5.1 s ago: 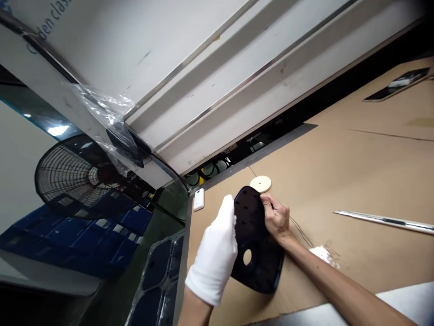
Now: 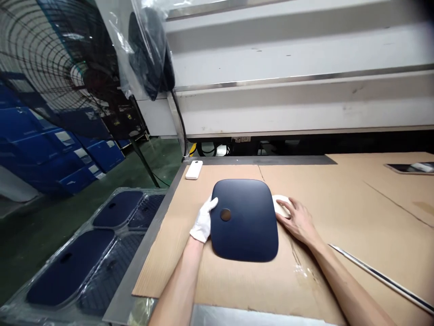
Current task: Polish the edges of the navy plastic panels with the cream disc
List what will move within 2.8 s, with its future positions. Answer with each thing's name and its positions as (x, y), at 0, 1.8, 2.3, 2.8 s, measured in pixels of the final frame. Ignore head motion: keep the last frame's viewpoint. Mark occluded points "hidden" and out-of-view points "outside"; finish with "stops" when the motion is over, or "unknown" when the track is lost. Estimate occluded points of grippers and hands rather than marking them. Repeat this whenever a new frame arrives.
navy plastic panel with round hole: (244, 220) hidden outside outside

